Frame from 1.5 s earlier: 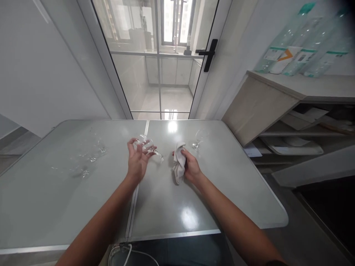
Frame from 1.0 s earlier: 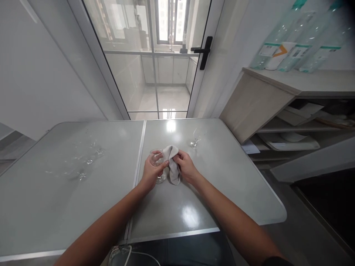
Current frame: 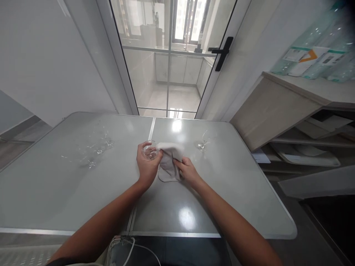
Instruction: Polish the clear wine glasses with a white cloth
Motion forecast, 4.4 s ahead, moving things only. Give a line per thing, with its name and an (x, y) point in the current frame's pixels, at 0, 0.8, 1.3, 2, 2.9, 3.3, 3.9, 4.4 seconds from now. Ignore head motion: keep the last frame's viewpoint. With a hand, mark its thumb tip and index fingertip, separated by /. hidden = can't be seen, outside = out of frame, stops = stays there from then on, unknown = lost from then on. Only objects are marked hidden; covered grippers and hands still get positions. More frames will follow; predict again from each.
white cloth: (169, 162) (185, 152) (184, 155) (184, 159) (184, 157) (183, 162) (183, 162) (182, 159)
clear wine glass: (150, 152) (174, 154) (176, 159) (176, 163) (177, 159) (177, 159) (178, 160) (174, 163)
left hand: (162, 150)/(151, 144) (169, 160)/(169, 150) (175, 165)/(176, 154) (175, 162)/(178, 160) (174, 161)/(174, 154) (175, 164)/(175, 155) (175, 165)/(176, 156) (174, 161)/(177, 163)
right hand: (173, 160)/(171, 160) (185, 155)/(188, 147) unknown

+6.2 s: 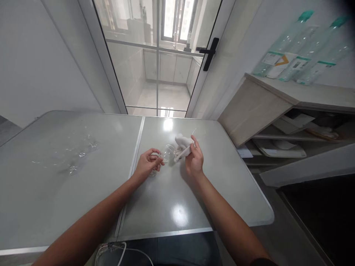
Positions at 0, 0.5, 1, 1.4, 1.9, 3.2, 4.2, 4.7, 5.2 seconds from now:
white cloth: (184, 146) (169, 153) (165, 149) (174, 160) (166, 158) (176, 157) (161, 173) (159, 172) (162, 160)
clear wine glass: (166, 155) (162, 151) (163, 157) (170, 162) (162, 155) (169, 160) (157, 156) stops
left hand: (164, 159)/(160, 156) (157, 153)/(157, 153) (164, 166)/(160, 167) (166, 169)/(162, 165) (161, 154)/(158, 159) (167, 165)/(162, 165) (160, 160)/(161, 148) (159, 161)/(158, 147) (159, 161)/(157, 147)
right hand: (190, 143)/(188, 137) (171, 157)/(172, 140) (169, 163)/(160, 157) (173, 152)/(167, 155) (170, 153)/(169, 145) (178, 147)/(174, 148) (161, 163)/(159, 163) (161, 160)/(160, 162) (166, 157)/(159, 154)

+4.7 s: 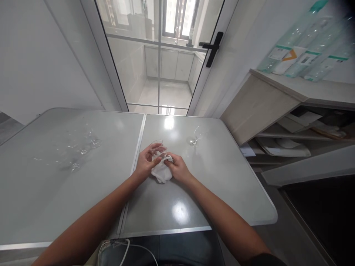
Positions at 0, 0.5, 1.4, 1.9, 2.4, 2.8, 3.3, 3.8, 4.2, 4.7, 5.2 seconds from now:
white cloth: (161, 170) (165, 158) (166, 154) (163, 172) (168, 174) (173, 153) (171, 162) (174, 162) (175, 155) stops
clear wine glass: (158, 151) (157, 152) (156, 151) (160, 154) (160, 155) (159, 152) (166, 163) (169, 168) (172, 173) stops
left hand: (162, 159)/(161, 145) (162, 159)/(160, 145) (159, 156)/(158, 143) (159, 160)/(164, 147) (159, 161)/(165, 149) (166, 160)/(161, 145) (172, 173)/(170, 155) (173, 176)/(175, 161) (173, 176)/(179, 171) (172, 174)/(178, 170) (172, 175)/(177, 167)
right hand: (164, 158)/(162, 160) (168, 155)/(161, 152) (164, 160)/(172, 165) (165, 166)/(161, 168) (166, 164)/(164, 169) (176, 149)/(173, 150) (169, 154)/(168, 154) (171, 156)/(173, 155) (171, 155)/(176, 154) stops

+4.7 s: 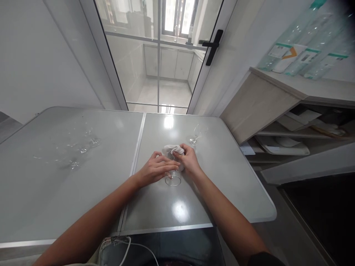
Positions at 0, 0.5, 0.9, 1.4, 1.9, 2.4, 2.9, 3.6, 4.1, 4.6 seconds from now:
clear wine glass: (171, 171) (171, 170) (172, 169) (171, 168) (173, 172) (174, 173) (172, 173) (173, 172) (166, 162) (163, 160)
left hand: (172, 172)/(178, 167) (172, 173)/(177, 165) (173, 174)/(177, 164) (174, 176)/(177, 163) (173, 176)/(182, 171) (174, 175)/(183, 172) (175, 177)/(182, 169) (174, 175)/(181, 170) (170, 168)/(171, 154) (168, 165)/(166, 150)

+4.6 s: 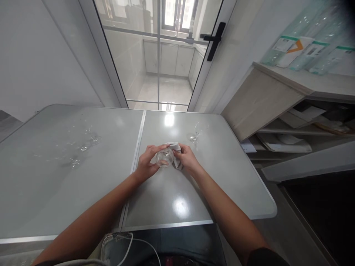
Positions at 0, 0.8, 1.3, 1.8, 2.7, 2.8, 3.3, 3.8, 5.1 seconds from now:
white cloth: (175, 153) (172, 149) (174, 153) (165, 163) (199, 160) (201, 156) (202, 158) (165, 152) (170, 153)
clear wine glass: (163, 157) (155, 145) (153, 144) (159, 146) (213, 143) (213, 137) (210, 133) stops
left hand: (169, 163)/(166, 148) (160, 149)/(154, 136) (161, 148)/(153, 135) (164, 150)/(158, 137) (164, 149)/(162, 140) (163, 148)/(161, 140) (164, 148)/(164, 144) (160, 146)/(161, 148) (162, 150)/(163, 145)
right hand: (171, 150)/(169, 148) (170, 150)/(167, 146) (173, 156)/(168, 151) (170, 168)/(159, 156) (201, 162)/(199, 160) (204, 156)/(206, 146) (204, 154)/(203, 151) (172, 143)/(168, 148) (181, 143)/(174, 137)

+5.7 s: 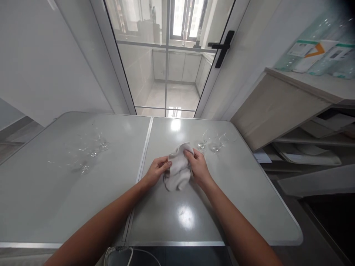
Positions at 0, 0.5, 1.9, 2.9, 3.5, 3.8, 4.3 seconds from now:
white cloth: (179, 169) (171, 164) (171, 165) (177, 157) (175, 172) (178, 171) (179, 174)
clear wine glass: (70, 163) (70, 163) (52, 179) (168, 157) (172, 170) stops
left hand: (173, 162)/(175, 167) (164, 152)/(160, 148) (74, 173)/(24, 181) (167, 162)/(166, 149) (170, 179)/(171, 168) (170, 177)/(171, 163) (173, 176)/(171, 178)
right hand: (185, 151)/(184, 155) (180, 156)/(183, 142) (177, 157)/(174, 159) (181, 154)/(180, 146) (178, 181)/(170, 160) (184, 164)/(180, 149) (187, 178)/(176, 165)

